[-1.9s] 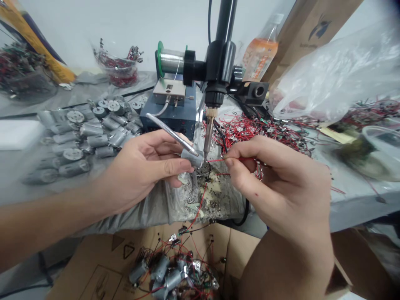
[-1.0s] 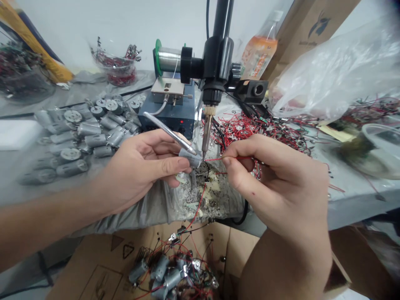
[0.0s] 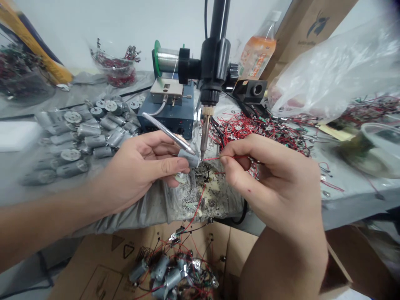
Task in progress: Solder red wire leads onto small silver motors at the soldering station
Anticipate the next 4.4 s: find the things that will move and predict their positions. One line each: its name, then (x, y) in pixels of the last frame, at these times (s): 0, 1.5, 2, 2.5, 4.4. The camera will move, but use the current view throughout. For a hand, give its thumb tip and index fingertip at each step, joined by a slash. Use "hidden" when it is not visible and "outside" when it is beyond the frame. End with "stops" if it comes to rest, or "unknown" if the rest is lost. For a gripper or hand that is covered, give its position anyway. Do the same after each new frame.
small silver motor: (188, 158) (190, 169) (171, 262) hidden hidden
flat cardboard sheet: (158, 271) (158, 271) (158, 271) (158, 271) outside
pile of wired motors: (173, 272) (173, 272) (173, 272) (173, 272) outside
left hand: (203, 176)/(190, 150) (197, 187)/(184, 161) (185, 209)/(185, 200) (183, 229)/(181, 226) (54, 288)/(60, 278)

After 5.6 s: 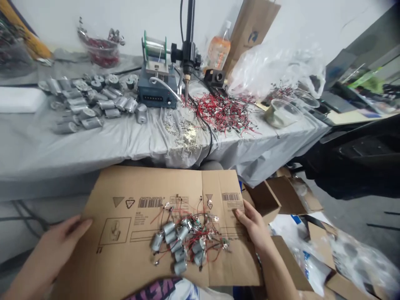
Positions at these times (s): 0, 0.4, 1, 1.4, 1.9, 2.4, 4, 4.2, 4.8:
flat cardboard sheet: (168, 229) (186, 144) stops
pile of wired motors: (183, 239) (182, 237) (180, 227) (184, 229) (185, 201) stops
small silver motor: hidden hidden hidden hidden hidden hidden (157, 123) (167, 123) (168, 120)
red and black wire lead: hidden hidden hidden hidden hidden hidden (225, 92) (228, 89) (237, 102)
right hand: (233, 204)/(228, 198) (218, 222)/(216, 206) (188, 206)/(183, 202) (213, 203)/(207, 201) (217, 187)/(212, 183) (221, 175)/(213, 174) (227, 94)/(220, 97) (229, 91)/(222, 94) (235, 93)/(237, 84)

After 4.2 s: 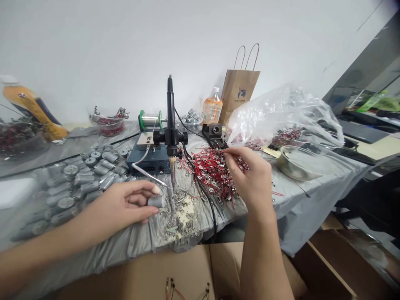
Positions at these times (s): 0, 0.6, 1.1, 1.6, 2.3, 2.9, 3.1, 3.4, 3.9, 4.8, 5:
small silver motor: (156, 202) (155, 198) (156, 200) (157, 202) (159, 202) (164, 197) (165, 196) (164, 195) (165, 194) stops
red and black wire lead: (223, 152) (236, 167) (241, 169) (259, 167) (222, 161) (216, 156) (204, 162) (201, 164) (196, 171) (189, 190) (186, 190)
left hand: (156, 210)/(155, 197) (155, 201)/(157, 195) (155, 202)/(157, 197) (154, 203)/(157, 200) (155, 202)/(159, 198) (163, 203)/(162, 195) (165, 202)/(160, 193) (165, 202)/(159, 192) (166, 202)/(160, 191) (171, 199)/(164, 190) (172, 200)/(164, 189)
right hand: (225, 155)/(218, 156) (232, 158)/(233, 148) (235, 158)/(230, 156) (241, 159)/(237, 155) (223, 164)/(218, 160) (218, 155)/(216, 156) (208, 164)/(202, 164) (206, 164)/(199, 161) (203, 171)/(193, 171) (195, 186)/(191, 192) (195, 187)/(189, 194)

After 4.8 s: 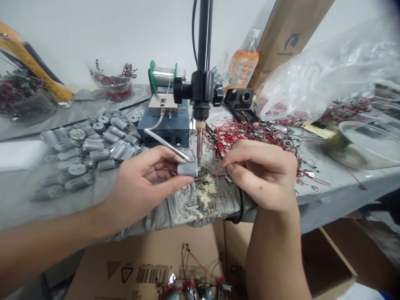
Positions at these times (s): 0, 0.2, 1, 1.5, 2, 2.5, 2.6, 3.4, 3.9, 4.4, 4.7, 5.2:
red and black wire lead: (217, 170) (214, 170) (210, 166) (211, 167) (211, 169) (211, 169) (211, 169) (211, 168) (208, 167) stops
right hand: (225, 166)/(223, 174) (224, 168)/(220, 175) (220, 166)/(217, 176) (222, 169)/(219, 177) (222, 169)/(217, 176) (223, 169)/(217, 177) (222, 168)/(217, 176) (221, 168)/(217, 176) (220, 165)/(214, 175) stops

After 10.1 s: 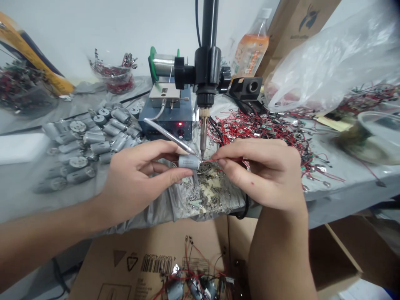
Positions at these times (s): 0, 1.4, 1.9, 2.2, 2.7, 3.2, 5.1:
red and black wire lead: (209, 161) (207, 164) (208, 164) (207, 164) (208, 165) (206, 165) (213, 169)
red and black wire lead: hidden (298, 134) (299, 137) (303, 136) (390, 117) (314, 148) hidden
left hand: (193, 172)/(187, 159) (183, 168)/(177, 157) (181, 168)/(178, 158) (181, 169)/(178, 158) (181, 170)/(180, 158) (181, 171)/(177, 161) (192, 180)/(181, 162)
right hand: (221, 161)/(213, 171) (296, 134)/(294, 140) (305, 132)/(296, 138) (334, 122)/(326, 127) (351, 118)/(355, 123) (360, 120)/(346, 129) unknown

